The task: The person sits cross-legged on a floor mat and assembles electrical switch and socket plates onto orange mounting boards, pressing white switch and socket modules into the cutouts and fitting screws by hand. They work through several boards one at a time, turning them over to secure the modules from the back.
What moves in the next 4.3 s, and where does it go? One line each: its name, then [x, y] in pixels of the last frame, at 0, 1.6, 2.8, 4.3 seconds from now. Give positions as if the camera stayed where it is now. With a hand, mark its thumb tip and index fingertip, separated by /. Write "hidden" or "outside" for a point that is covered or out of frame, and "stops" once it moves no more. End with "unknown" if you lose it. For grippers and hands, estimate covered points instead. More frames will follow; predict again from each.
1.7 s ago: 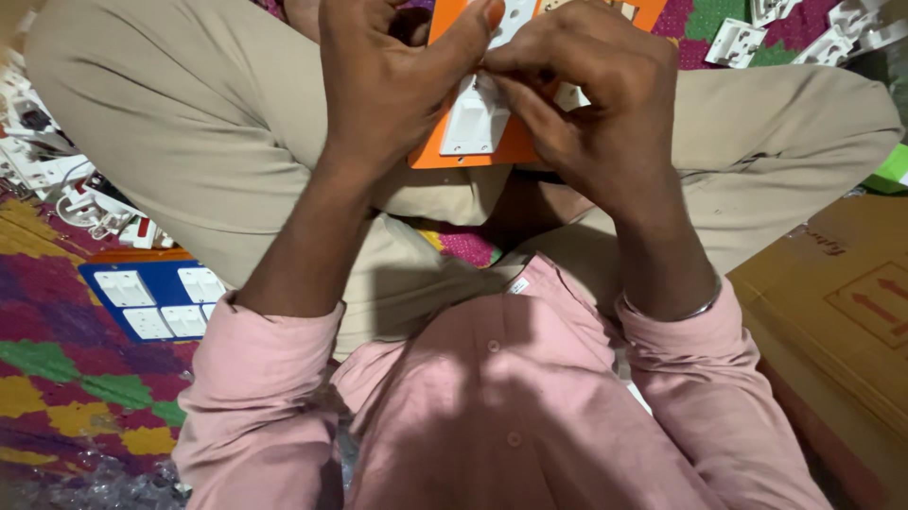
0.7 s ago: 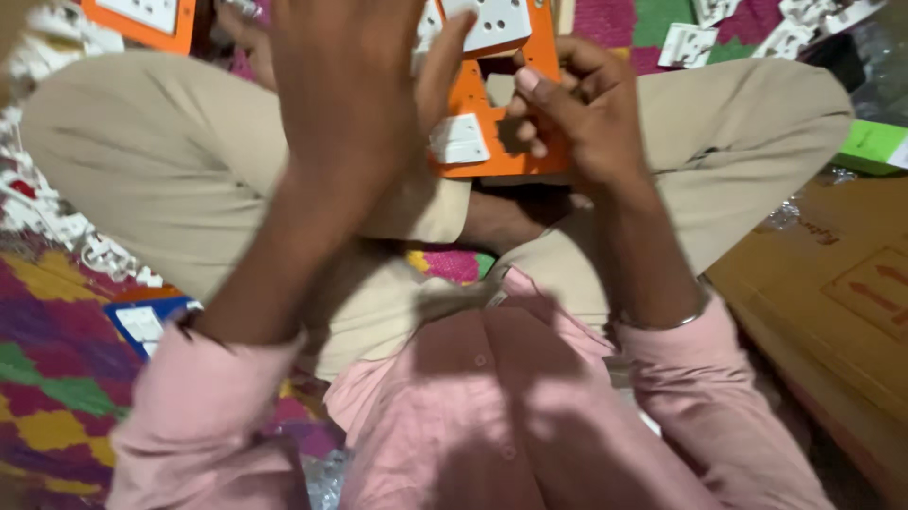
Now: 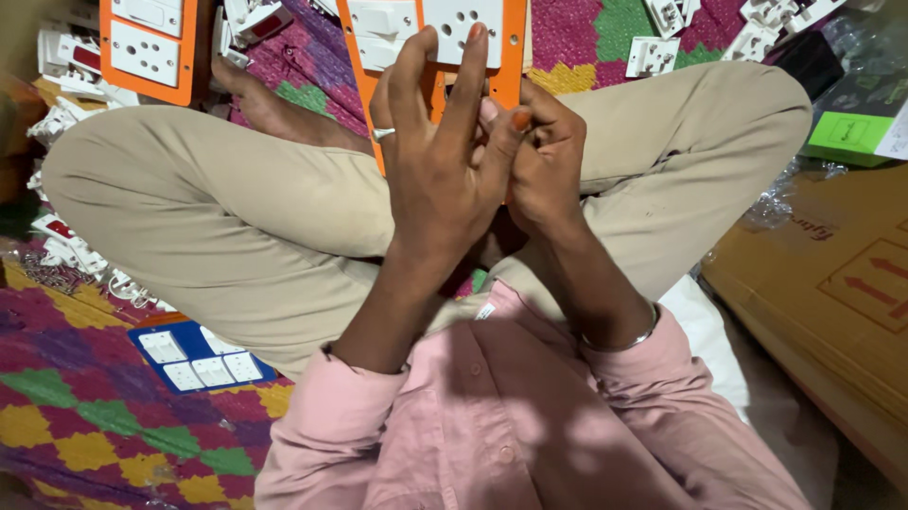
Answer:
orange mounting board with white socket and switches: [437, 71] [259, 51] [401, 91] [414, 110]
left hand: [515, 114]/[478, 45] [140, 34]/[149, 17] [336, 102]/[312, 66] [348, 99]/[333, 59]

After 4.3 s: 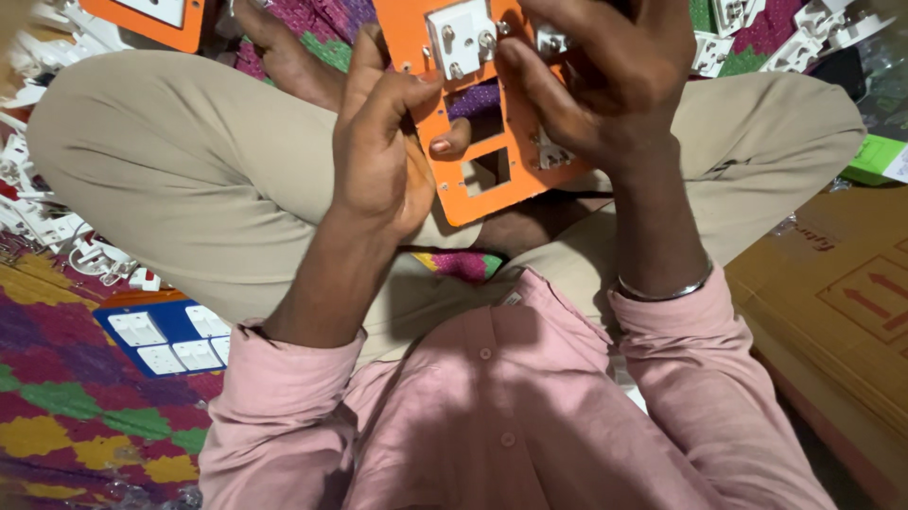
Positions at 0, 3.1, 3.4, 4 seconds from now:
orange mounting board with white socket and switches: [497, 99] [449, 66] [493, 94] [512, 111]
left hand: [424, 78]/[410, 28] [381, 15]/outside [538, 32]/[530, 41] [564, 88]/[564, 71]

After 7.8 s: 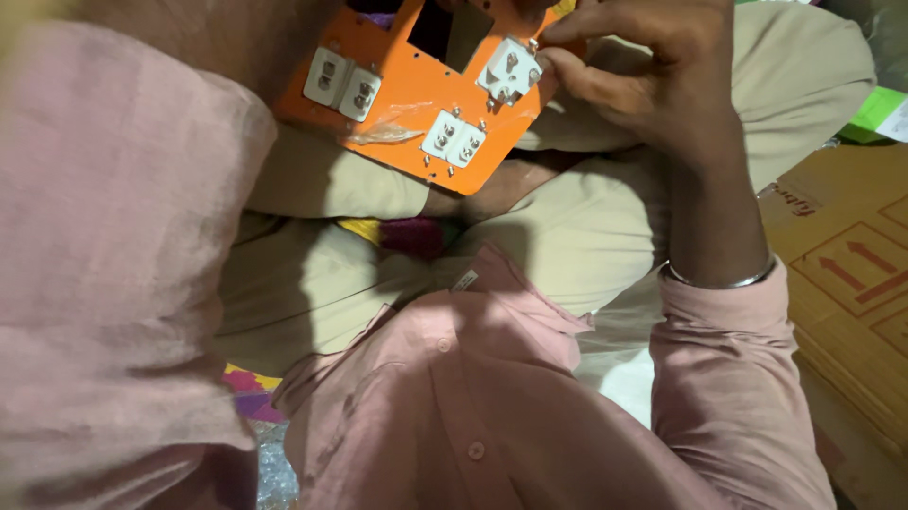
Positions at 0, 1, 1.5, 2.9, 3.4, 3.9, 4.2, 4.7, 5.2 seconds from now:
orange mounting board with white socket and switches: hidden [410, 70] outside outside outside outside outside outside outside
right hand: [563, 54]/[564, 37] [552, 76]/[534, 77] [593, 83]/[580, 66] [471, 56]/[483, 26] [538, 17]/outside [469, 24]/[469, 2] [454, 25]/[460, 3] [445, 31]/outside [437, 26]/outside

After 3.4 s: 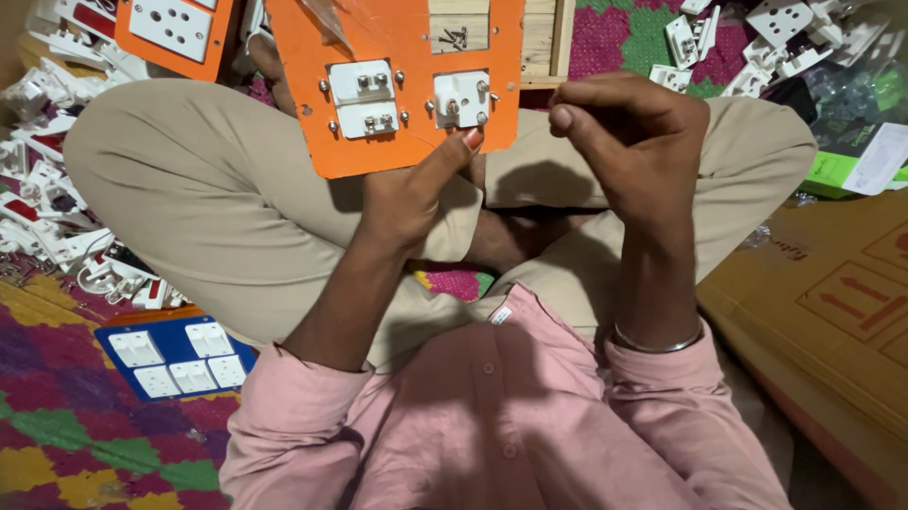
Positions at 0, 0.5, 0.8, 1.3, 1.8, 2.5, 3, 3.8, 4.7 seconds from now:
orange mounting board with white socket and switches: [397, 50] [411, 53] [413, 57] [417, 65] [415, 69] [419, 69] [421, 79] stops
left hand: [460, 141]/[467, 123] [473, 141]/[478, 138] [468, 144]/[477, 127] [466, 147]/[473, 128] [468, 148]/[473, 126] [470, 149]/[474, 126] [472, 151]/[479, 131] stops
right hand: [560, 110]/[567, 88] [517, 115]/[520, 102] [507, 116]/[514, 103] [501, 120]/[512, 95] [496, 117]/[513, 94] [503, 114]/[509, 93] stops

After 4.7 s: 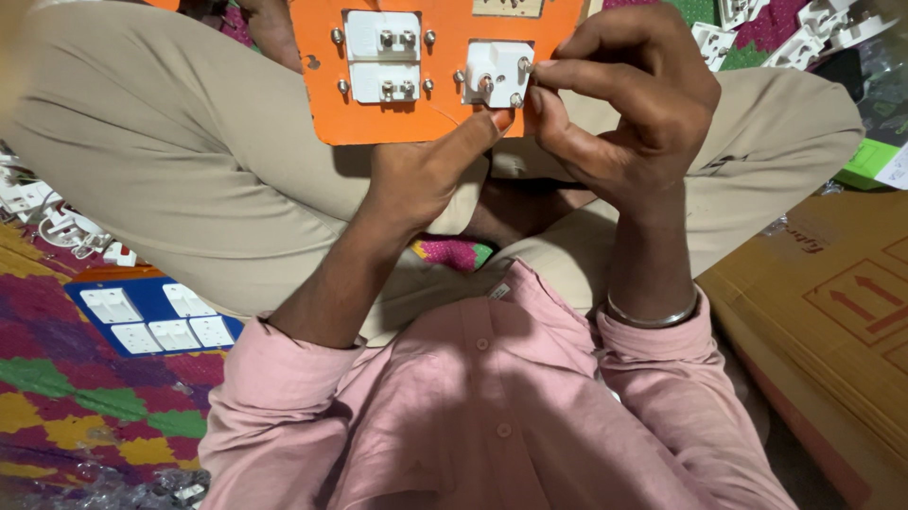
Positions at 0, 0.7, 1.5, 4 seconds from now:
orange mounting board with white socket and switches: [436, 28] [425, 13] [419, 9] [485, 71]
left hand: [492, 121]/[498, 95] [482, 115]/[489, 92] [479, 112]/[483, 90] [367, 44]/[382, 39]
right hand: [533, 83]/[547, 58] [517, 130]/[555, 67] [509, 155]/[551, 80] outside

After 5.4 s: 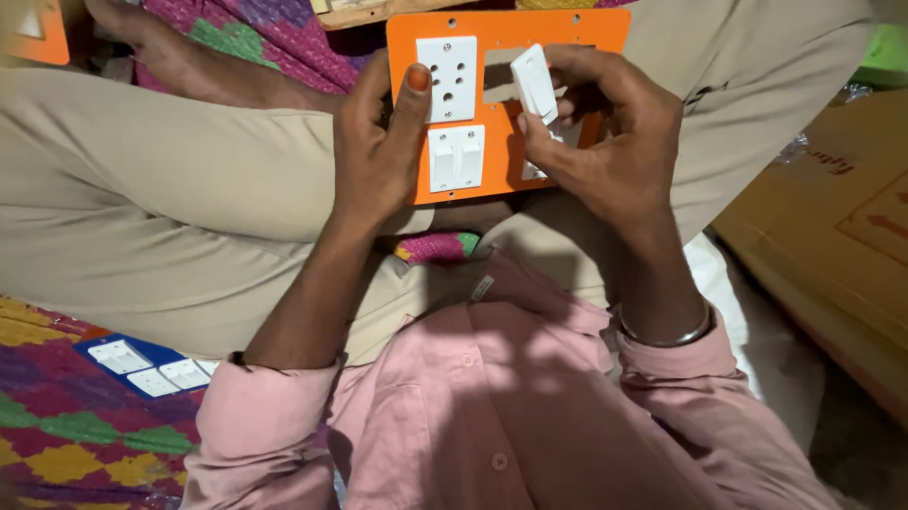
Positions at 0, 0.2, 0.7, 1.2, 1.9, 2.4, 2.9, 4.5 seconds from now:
orange mounting board with white socket and switches: [504, 106] [504, 106] [496, 97] [495, 102] [484, 112] [477, 100] [471, 101] [483, 103]
white switch module: [535, 85] [535, 82] [505, 70] [493, 65] [477, 84] [485, 72] [477, 75] [481, 78]
left hand: [421, 73]/[437, 70] [423, 72]/[437, 67] [485, 99]/[422, 32] [484, 92]/[424, 38] [468, 62]/[424, 32] [465, 63]/[422, 26] [469, 61]/[423, 21] [467, 50]/[430, 28]
right hand: [529, 115]/[554, 59] [526, 109]/[551, 53] [524, 96]/[496, 77] [516, 108]/[516, 50] [494, 128]/[485, 70] [507, 24]/outside [494, 118]/[500, 49] unknown

